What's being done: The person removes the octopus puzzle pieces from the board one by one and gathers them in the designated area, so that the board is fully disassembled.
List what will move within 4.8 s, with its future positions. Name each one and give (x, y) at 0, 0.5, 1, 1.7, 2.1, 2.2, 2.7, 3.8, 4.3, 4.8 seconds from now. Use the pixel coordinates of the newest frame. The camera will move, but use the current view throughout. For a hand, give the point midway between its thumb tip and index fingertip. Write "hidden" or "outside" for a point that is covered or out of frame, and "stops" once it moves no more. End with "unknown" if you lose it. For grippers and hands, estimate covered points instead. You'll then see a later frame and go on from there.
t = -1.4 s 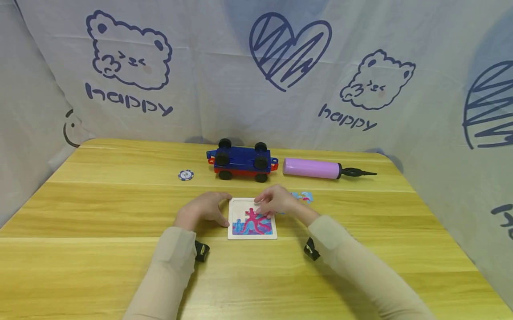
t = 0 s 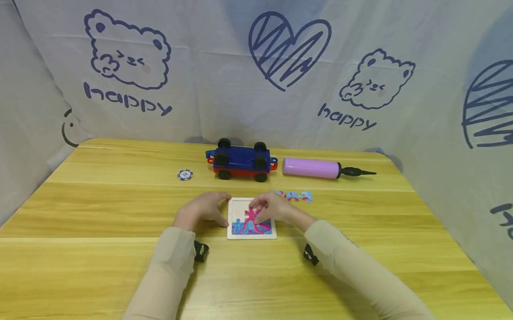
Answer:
pink octopus body puzzle piece: (251, 216) (252, 214) (252, 214) (256, 211) (265, 208) (267, 208) (282, 206) (295, 207) stops
right hand: (251, 213) (251, 212) (251, 206) (255, 201) (263, 198) (265, 198) (281, 196) (294, 201) stops

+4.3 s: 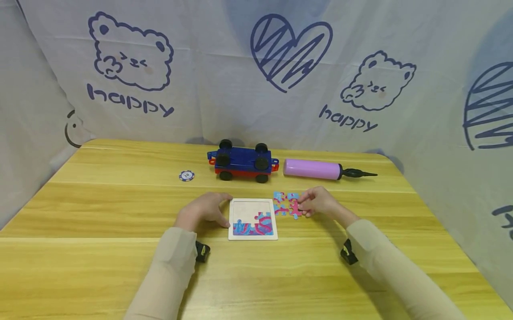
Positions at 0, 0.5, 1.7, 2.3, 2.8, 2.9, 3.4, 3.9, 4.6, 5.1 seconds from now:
right hand: (295, 203) (295, 204) (275, 202) (262, 207) (260, 213) (260, 214) (260, 216) (260, 215) (261, 209) (270, 204)

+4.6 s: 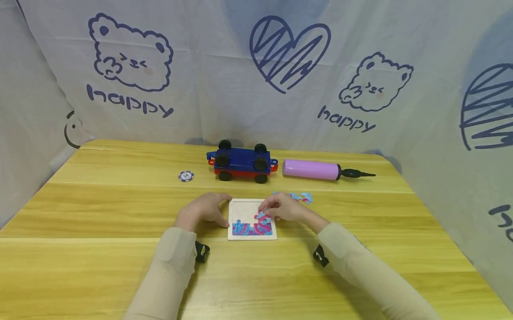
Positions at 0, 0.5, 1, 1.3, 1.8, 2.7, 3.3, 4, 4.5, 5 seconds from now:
blue puzzle piece with pink tentacle: (265, 216) (273, 213) (288, 211) (298, 210) (309, 209) stops
right hand: (260, 209) (269, 204) (284, 202) (294, 200) (305, 202) (307, 203) (306, 199) (293, 198) (275, 200) (258, 207)

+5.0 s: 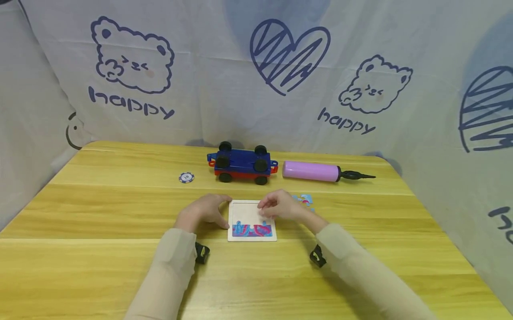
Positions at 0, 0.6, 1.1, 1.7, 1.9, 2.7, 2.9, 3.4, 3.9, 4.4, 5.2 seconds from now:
blue and purple corner puzzle piece: (239, 230) (239, 230) (239, 230) (238, 230) (238, 229) (240, 228) (240, 228) (239, 228) (241, 226) (253, 219) (277, 219)
right hand: (258, 209) (244, 220) (242, 224) (242, 224) (242, 223) (242, 224) (242, 223) (241, 218) (243, 215) (254, 209) (277, 210)

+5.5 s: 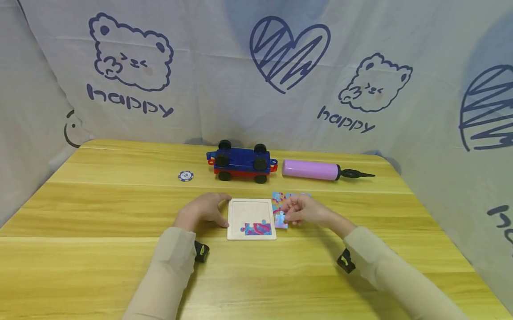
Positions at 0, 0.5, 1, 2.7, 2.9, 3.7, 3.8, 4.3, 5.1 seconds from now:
right hand: (281, 212) (280, 215) (281, 216) (253, 220) (253, 222) (254, 226) (254, 226) (254, 224) (254, 220)

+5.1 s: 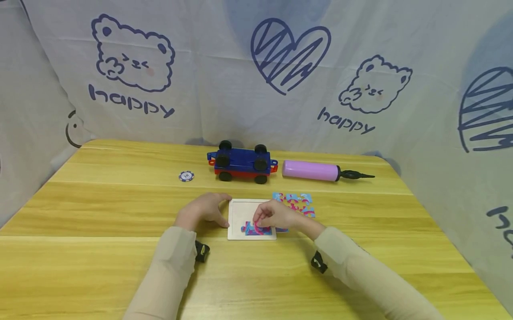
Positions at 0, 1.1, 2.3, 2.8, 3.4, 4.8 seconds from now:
pink and blue edge puzzle piece: (253, 228) (272, 220) (300, 226) stops
right hand: (255, 220) (274, 212) (300, 218) (298, 219) (298, 218) (270, 217)

